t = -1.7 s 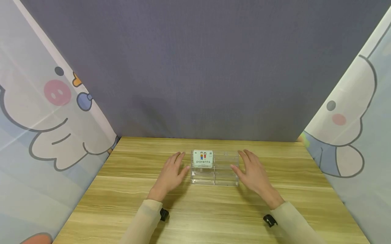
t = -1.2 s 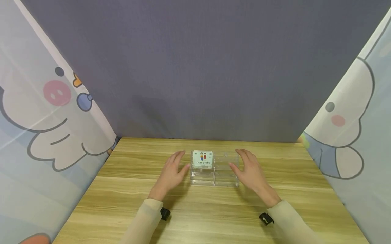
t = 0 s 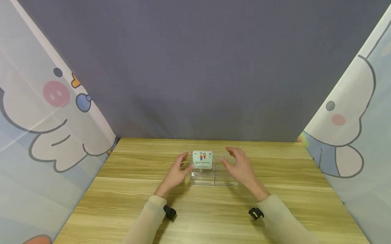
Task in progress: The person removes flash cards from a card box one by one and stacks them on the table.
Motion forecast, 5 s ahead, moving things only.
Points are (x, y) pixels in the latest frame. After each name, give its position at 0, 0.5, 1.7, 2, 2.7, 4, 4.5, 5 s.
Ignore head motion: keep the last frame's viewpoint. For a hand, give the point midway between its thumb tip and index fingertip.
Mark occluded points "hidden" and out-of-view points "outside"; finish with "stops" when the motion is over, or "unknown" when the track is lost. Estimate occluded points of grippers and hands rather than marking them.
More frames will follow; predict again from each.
right hand: (224, 156) (219, 155) (215, 154) (214, 154) (210, 155) stops

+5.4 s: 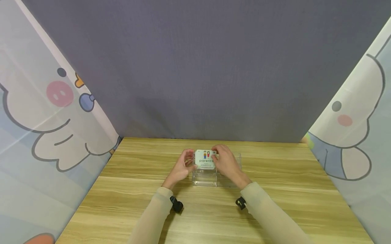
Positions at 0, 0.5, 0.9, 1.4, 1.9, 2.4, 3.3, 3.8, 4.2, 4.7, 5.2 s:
"parents" flash card: (206, 159) (207, 158) (207, 157) (208, 155) (209, 155) (212, 154) (215, 155) (216, 157) (220, 158) (223, 161) (225, 162)
right hand: (211, 156) (212, 154) (212, 153) (213, 151) (215, 150) (219, 148) (222, 150) (224, 151) (227, 153) (230, 155) (233, 157)

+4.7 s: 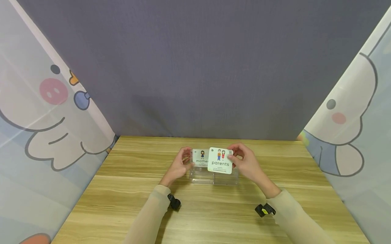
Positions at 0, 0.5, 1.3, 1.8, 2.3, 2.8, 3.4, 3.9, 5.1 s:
"parents" flash card: (221, 161) (223, 162) (225, 166) (226, 171) (225, 175) (225, 179) (225, 185) (224, 188) (227, 196)
right hand: (228, 155) (231, 157) (233, 162) (234, 166) (233, 171) (232, 175) (231, 180) (231, 184) (232, 191)

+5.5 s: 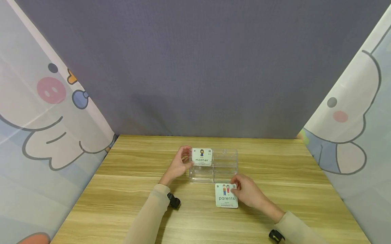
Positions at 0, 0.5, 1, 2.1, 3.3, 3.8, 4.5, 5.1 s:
right hand: (233, 191) (232, 194) (232, 199) (231, 199) (225, 176) (223, 167) (220, 158) (215, 153)

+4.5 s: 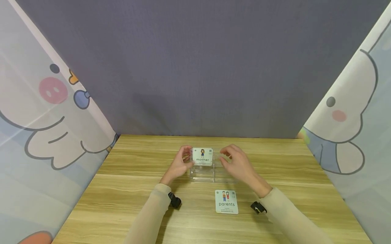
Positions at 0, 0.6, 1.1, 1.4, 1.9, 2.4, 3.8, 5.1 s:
right hand: (220, 158) (215, 153) (212, 150) (211, 150) (209, 151) (208, 152) (209, 151) (212, 146)

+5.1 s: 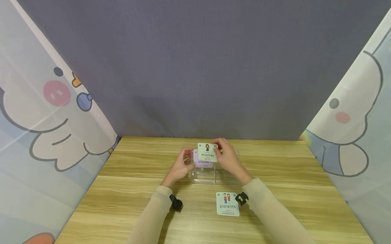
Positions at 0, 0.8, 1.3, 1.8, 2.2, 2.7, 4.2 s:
"mother" flash card: (208, 152) (210, 154) (211, 154) (213, 155) (214, 156) (216, 158) (223, 169)
right hand: (213, 148) (215, 148) (217, 147) (220, 148) (221, 149) (224, 151) (230, 163)

